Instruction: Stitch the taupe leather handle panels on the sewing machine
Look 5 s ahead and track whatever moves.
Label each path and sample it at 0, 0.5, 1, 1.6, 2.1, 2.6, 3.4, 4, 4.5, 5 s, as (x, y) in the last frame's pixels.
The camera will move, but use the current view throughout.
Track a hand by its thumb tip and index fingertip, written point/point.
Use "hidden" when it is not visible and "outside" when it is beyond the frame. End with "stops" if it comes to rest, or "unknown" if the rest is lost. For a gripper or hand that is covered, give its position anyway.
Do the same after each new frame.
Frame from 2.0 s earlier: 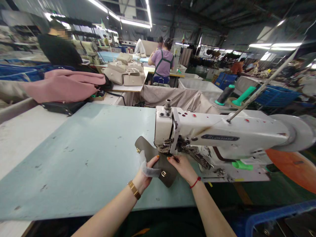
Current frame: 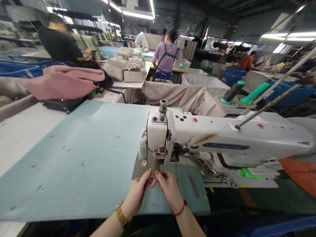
taupe leather panel with handle: (147, 163) (147, 163) (146, 162) (147, 163) (146, 162) (147, 161) (146, 152) (143, 151) (141, 150) (139, 155)
small dark thread snips: (164, 174) (165, 175) (163, 172) (164, 173) (163, 175) (163, 174) (164, 168) (162, 184) stops
left hand: (150, 171)/(153, 180) (150, 171)/(148, 185) (152, 173)/(148, 185) (153, 170)/(152, 181) unknown
right hand: (156, 171)/(155, 185) (158, 169)/(158, 184) (157, 167)/(155, 181) (156, 168)/(155, 180) (156, 171)/(156, 182) (156, 171)/(156, 181) (157, 163)/(156, 172) (156, 181)/(155, 191) stops

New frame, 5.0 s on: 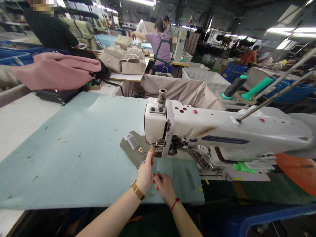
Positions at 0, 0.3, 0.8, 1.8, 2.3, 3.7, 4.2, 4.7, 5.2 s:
taupe leather panel with handle: (137, 148) (136, 148) (132, 149) (125, 160) (126, 160) (127, 155) (128, 151) (128, 149) (128, 146)
small dark thread snips: (160, 177) (164, 171) (155, 157) (161, 160) (161, 160) (161, 164) hidden hidden hidden
left hand: (152, 151)/(155, 160) (130, 166)/(131, 161) (142, 156)/(149, 143) (148, 162)/(150, 148) (149, 162)/(152, 151) (149, 156)/(151, 152) (150, 151)/(149, 152) (150, 146)/(155, 144) unknown
right hand: (154, 174)/(154, 184) (159, 166)/(156, 175) (151, 151)/(147, 159) (155, 156)/(151, 161) (155, 155)/(152, 161) (155, 160)/(153, 172) (155, 156)/(153, 166) (155, 152)/(152, 159) (154, 151)/(150, 158)

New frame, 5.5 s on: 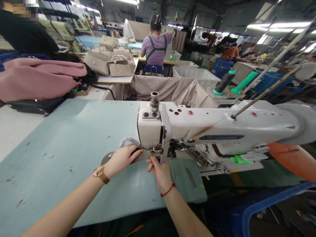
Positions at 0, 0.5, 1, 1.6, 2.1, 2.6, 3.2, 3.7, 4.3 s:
taupe leather panel with handle: (129, 155) (129, 158) (125, 158) (124, 157) (125, 169) (126, 180) (125, 177) (129, 184) (149, 195)
small dark thread snips: hidden (159, 163) (160, 185) (160, 184) (160, 184) (165, 180) (149, 163) (150, 164) (158, 164)
right hand: (152, 155)/(148, 162) (152, 158)/(147, 165) (155, 182)/(154, 191) (155, 182)/(154, 192) (155, 182)/(154, 192) (160, 175)/(158, 185) (144, 158)/(143, 170) (145, 160)/(146, 171) (152, 163)/(156, 172)

